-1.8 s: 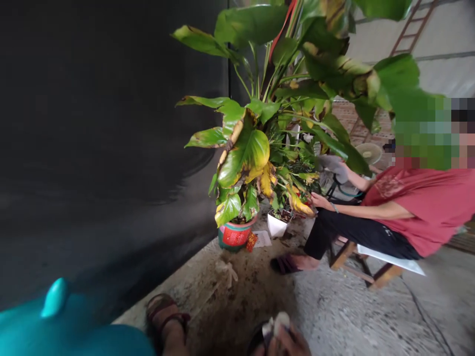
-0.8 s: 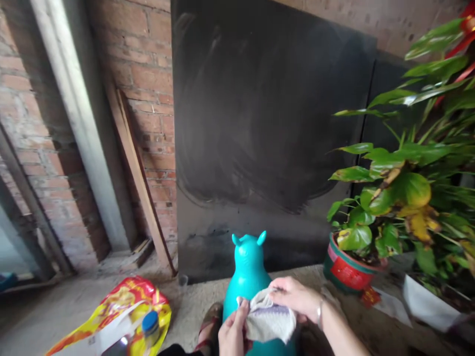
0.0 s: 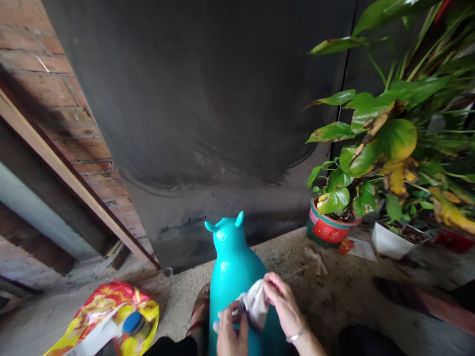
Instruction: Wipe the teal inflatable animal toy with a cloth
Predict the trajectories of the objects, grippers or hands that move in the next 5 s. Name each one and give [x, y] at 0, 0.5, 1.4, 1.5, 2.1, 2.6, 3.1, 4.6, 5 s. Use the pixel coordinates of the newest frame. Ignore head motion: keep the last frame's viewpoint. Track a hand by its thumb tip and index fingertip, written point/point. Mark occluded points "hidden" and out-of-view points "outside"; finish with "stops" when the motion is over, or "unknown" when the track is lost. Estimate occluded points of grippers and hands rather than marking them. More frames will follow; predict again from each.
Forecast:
white and purple striped cloth: [251, 306] [274, 315] [269, 304] [252, 300] [238, 344] [236, 293] [243, 284] [246, 298] [239, 286]
left hand: [245, 312]/[238, 304] [259, 309]/[256, 297] [218, 286]/[218, 279] [228, 281]/[230, 277] [234, 288]/[229, 290] [226, 292]/[227, 295] [203, 299]/[209, 293] [222, 311]/[222, 301] [228, 287]/[221, 277]
right hand: [264, 280]/[263, 287] [262, 279]/[264, 288] [296, 274]/[287, 267] [281, 285]/[265, 249] [233, 295]/[232, 306] [236, 258]/[228, 264] [263, 229]/[258, 230] unknown

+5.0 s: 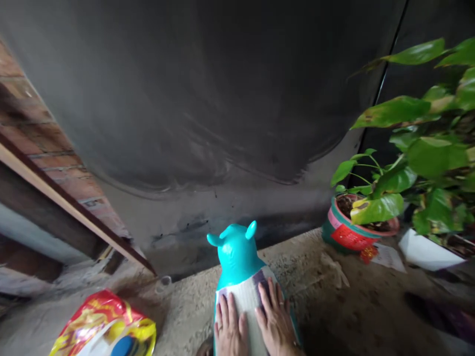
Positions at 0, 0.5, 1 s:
white and purple striped cloth: [250, 310] [252, 311] [252, 323]
left hand: [237, 311]/[228, 295] [238, 318]/[230, 299] [242, 335]/[234, 313]
right hand: [260, 308]/[261, 285] [259, 317]/[264, 293] [259, 326]/[259, 297]

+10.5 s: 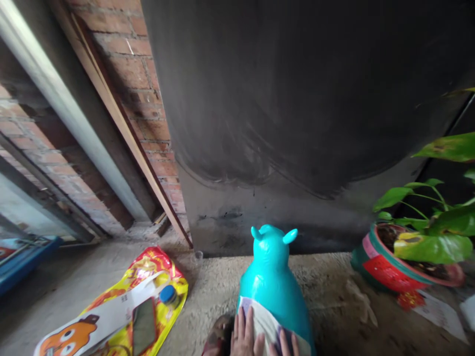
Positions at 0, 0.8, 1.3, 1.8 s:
white and purple striped cloth: [269, 331] [266, 351] [270, 348] outside

